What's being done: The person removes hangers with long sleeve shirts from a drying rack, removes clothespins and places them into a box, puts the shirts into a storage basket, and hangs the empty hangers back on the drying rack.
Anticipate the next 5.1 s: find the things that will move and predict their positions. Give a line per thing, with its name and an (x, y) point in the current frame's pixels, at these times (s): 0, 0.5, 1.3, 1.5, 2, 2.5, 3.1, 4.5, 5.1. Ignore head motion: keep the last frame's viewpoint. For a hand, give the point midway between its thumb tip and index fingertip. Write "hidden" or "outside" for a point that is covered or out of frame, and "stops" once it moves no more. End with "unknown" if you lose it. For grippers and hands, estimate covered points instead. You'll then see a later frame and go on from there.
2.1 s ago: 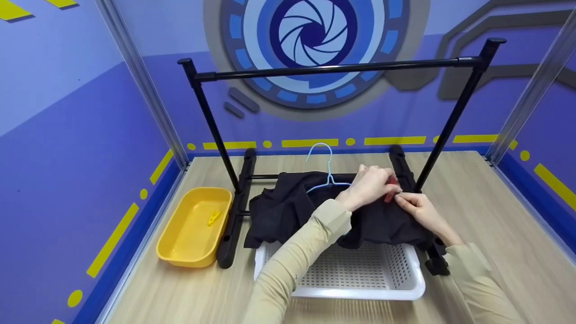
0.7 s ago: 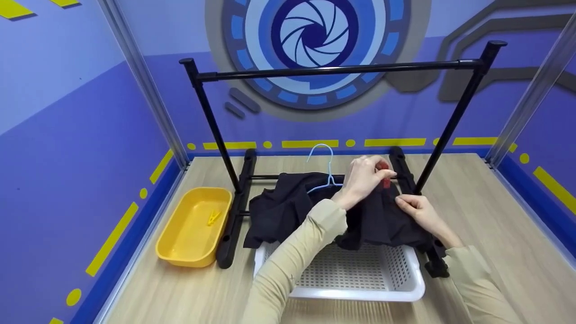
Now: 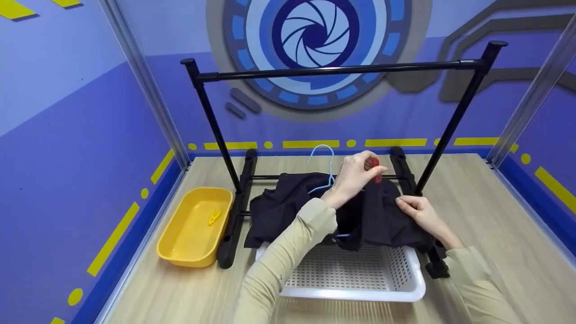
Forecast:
red clothespin: (375, 169) (361, 164) (337, 156) (328, 155) (308, 154) (290, 157) (271, 163) (226, 173) (208, 182)
left hand: (384, 169) (371, 162) (346, 154) (337, 154) (317, 154) (299, 155) (279, 160) (236, 173) (220, 187)

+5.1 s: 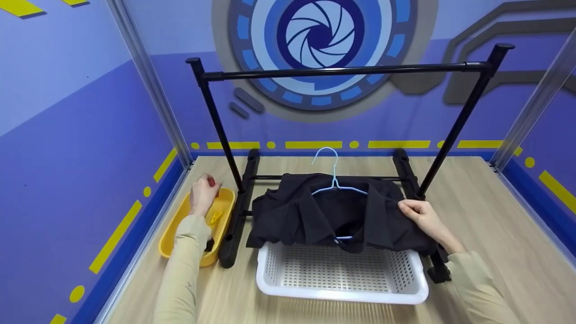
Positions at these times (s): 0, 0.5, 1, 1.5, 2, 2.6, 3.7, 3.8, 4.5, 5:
red clothespin: (212, 182) (212, 200) (212, 217) (225, 212) stops
left hand: (222, 187) (218, 202) (219, 217) (220, 216) (224, 203) (244, 188) (301, 202) (304, 203) (313, 203) (319, 195)

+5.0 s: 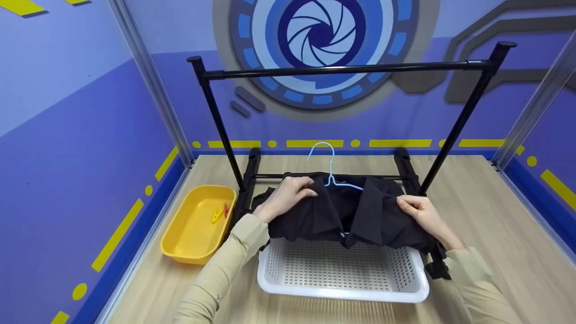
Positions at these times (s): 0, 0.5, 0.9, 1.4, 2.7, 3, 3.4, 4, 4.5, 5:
black long sleeve shirt: (340, 211) (340, 209) (338, 205) (337, 200) stops
light blue wire hanger: (333, 184) (331, 182) (326, 177) (317, 171) (314, 169) (314, 169) (315, 169) (313, 171) stops
left hand: (320, 194) (323, 190) (315, 182) (303, 176) (299, 172) (300, 171) (301, 172) (300, 170) (297, 175) (296, 174)
right hand: (397, 206) (397, 207) (397, 206) (402, 201) (402, 196) (397, 195) (392, 198) (400, 193) (392, 195) (387, 195)

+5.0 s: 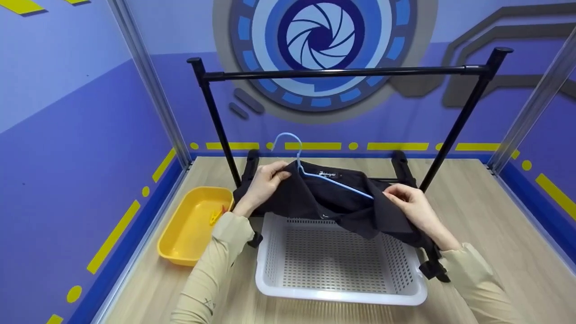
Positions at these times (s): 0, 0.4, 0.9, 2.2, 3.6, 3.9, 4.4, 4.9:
light blue wire hanger: (311, 176) (312, 173) (315, 168) (311, 165) stops
right hand: (386, 198) (392, 187) (383, 188) (402, 182) (394, 185) (393, 189) (385, 194) (366, 205)

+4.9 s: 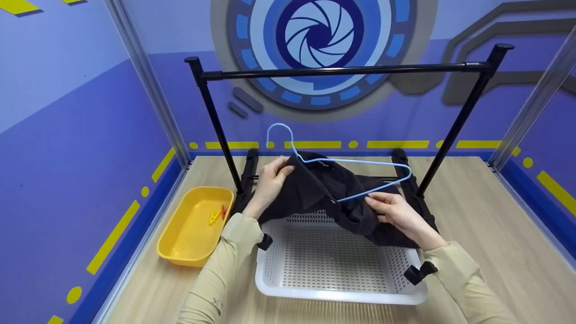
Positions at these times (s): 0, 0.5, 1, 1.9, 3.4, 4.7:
black long sleeve shirt: (332, 196) (332, 198) (336, 200) (338, 203) stops
light blue wire hanger: (311, 161) (311, 163) (312, 164) (317, 168) (321, 174) (327, 178)
left hand: (299, 169) (298, 170) (298, 172) (303, 173) (308, 178) (307, 175)
right hand: (366, 204) (373, 198) (398, 172) (381, 173) (364, 183) (380, 185)

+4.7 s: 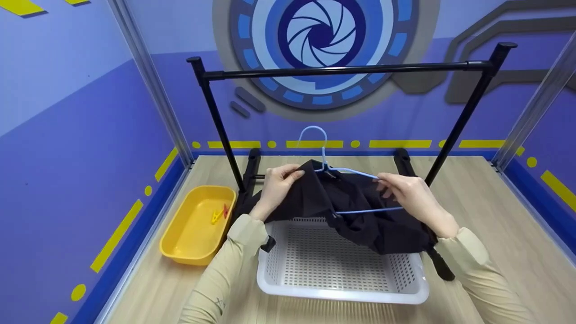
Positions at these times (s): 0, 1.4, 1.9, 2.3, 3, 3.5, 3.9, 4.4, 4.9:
light blue wire hanger: (328, 177) (372, 167) (378, 156) (380, 154) (381, 153) (379, 153) (377, 154) stops
left hand: (308, 174) (289, 171) (288, 175) (304, 174) (345, 174) (373, 203) (381, 225) (378, 247) (369, 245)
right hand: (382, 185) (428, 172) (433, 167) (433, 165) (434, 164) (432, 166) (431, 167) stops

